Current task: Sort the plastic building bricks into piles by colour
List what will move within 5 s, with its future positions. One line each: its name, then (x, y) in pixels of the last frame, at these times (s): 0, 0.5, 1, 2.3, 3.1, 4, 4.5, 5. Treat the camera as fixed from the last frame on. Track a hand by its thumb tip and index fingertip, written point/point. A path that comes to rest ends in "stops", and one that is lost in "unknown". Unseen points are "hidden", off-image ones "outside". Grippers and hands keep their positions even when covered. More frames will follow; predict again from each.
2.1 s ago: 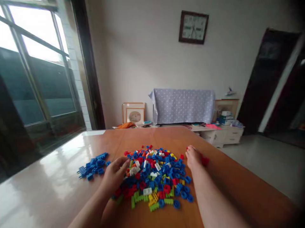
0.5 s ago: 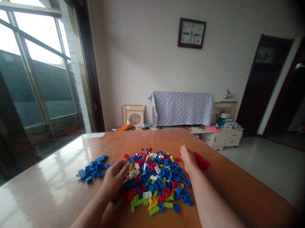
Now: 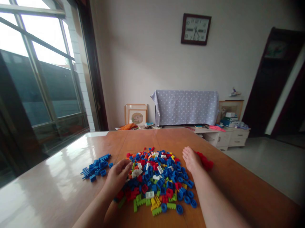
small red brick: hidden hidden hidden hidden (154, 164) (169, 153) (184, 154) (184, 154)
left hand: (134, 164)/(133, 168) (138, 171)/(136, 161) (144, 190)/(143, 166) (135, 172)/(138, 171) (134, 170)/(136, 170) (132, 165)/(133, 167) (122, 158)/(129, 164) (124, 159)/(135, 162)
right hand: (188, 147)/(183, 146) (161, 168)/(158, 154) (157, 175)/(154, 161) (152, 178)/(151, 173) (156, 164)/(155, 167) (174, 147)/(172, 150) (126, 227)/(119, 205) (138, 193)/(136, 187)

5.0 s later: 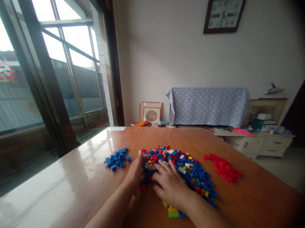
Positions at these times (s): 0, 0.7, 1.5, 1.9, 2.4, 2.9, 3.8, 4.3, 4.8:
red rectangular brick: hidden (171, 170) (171, 170) (171, 170) (169, 170) (164, 168) hidden hidden hidden
small red brick: hidden hidden hidden hidden hidden hidden (161, 164) (162, 164) (194, 148)
left hand: (142, 154)/(151, 158) (146, 154)/(152, 158) (155, 159)/(155, 164) (154, 159)/(154, 164) (156, 165)/(157, 164) (164, 171)/(164, 173) (158, 170)/(159, 166) (159, 174)/(161, 163) (159, 169)/(160, 165)
right hand: (155, 189)/(152, 183) (185, 162)/(181, 160) (174, 169)/(174, 168) (187, 150)/(186, 154) (171, 173)/(169, 168) (166, 174)/(161, 165) (200, 151)/(199, 151) (164, 169)/(164, 171) (197, 150)/(195, 150)

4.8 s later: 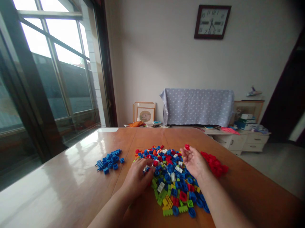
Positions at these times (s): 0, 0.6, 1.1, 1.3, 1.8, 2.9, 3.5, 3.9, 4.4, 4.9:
red rectangular brick: hidden hidden (153, 169) (156, 166) (175, 149) hidden hidden hidden hidden hidden
left hand: (153, 170)/(154, 166) (151, 176)/(148, 174) (150, 174)/(151, 175) (154, 174)/(153, 173) (153, 170)/(152, 159) (115, 150)/(113, 149) (121, 152)/(119, 151) (122, 151)/(121, 151) (122, 150)/(122, 151) (129, 153)/(129, 154)
right hand: (189, 148)/(188, 149) (184, 149)/(182, 150) (172, 154)/(168, 158) (162, 166)/(159, 166) (180, 151)/(180, 151) (203, 148)/(200, 146) (197, 144)/(191, 144) (203, 146)/(201, 146) (201, 146)/(199, 145) unknown

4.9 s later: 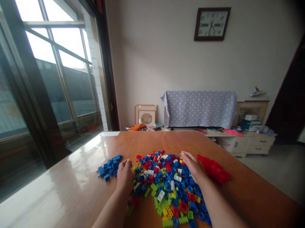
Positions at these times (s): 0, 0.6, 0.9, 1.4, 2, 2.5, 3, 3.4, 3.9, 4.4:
left hand: (130, 160)/(130, 160) (149, 163)/(151, 161) (155, 170)/(156, 164) (157, 172)/(158, 165) (152, 165)/(152, 163) (149, 163)/(148, 163) (131, 156)/(132, 156) (124, 158)/(125, 156) (125, 158)/(126, 158) (139, 161)/(140, 163)

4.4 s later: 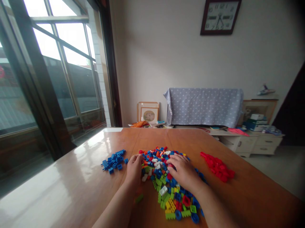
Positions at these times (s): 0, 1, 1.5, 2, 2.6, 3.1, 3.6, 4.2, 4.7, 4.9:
small red square brick: hidden (175, 163) hidden hidden (193, 154) stops
small red brick: hidden hidden hidden hidden hidden (164, 162) (164, 162) (166, 165) (177, 154) (188, 151)
left hand: (143, 155)/(143, 157) (164, 168)/(163, 163) (163, 167)/(164, 166) (160, 165)/(162, 163) (167, 179)/(164, 163) (164, 174)/(162, 163) (156, 167)/(158, 163) (158, 168)/(161, 165) stops
right hand: (171, 167)/(167, 165) (178, 165)/(177, 164) unknown

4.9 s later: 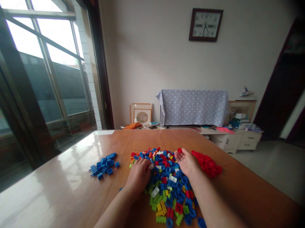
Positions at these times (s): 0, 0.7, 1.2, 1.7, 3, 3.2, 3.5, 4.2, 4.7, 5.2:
left hand: (150, 168)/(152, 167) (144, 162)/(145, 159) (143, 163)/(143, 159) (147, 172)/(148, 169) (154, 166)/(155, 162) (153, 166)/(154, 162) (150, 164)/(152, 161) (150, 165)/(153, 162) (143, 161)/(144, 159) (140, 159)/(138, 158)
right hand: (182, 150)/(181, 151) (195, 155)/(194, 150) (190, 152)/(189, 150) (178, 151)/(176, 151) (189, 152)/(193, 150) (191, 151)/(195, 148) (189, 152)/(189, 152) (188, 147)/(188, 146) (197, 141)/(195, 140) (190, 202)/(191, 176)

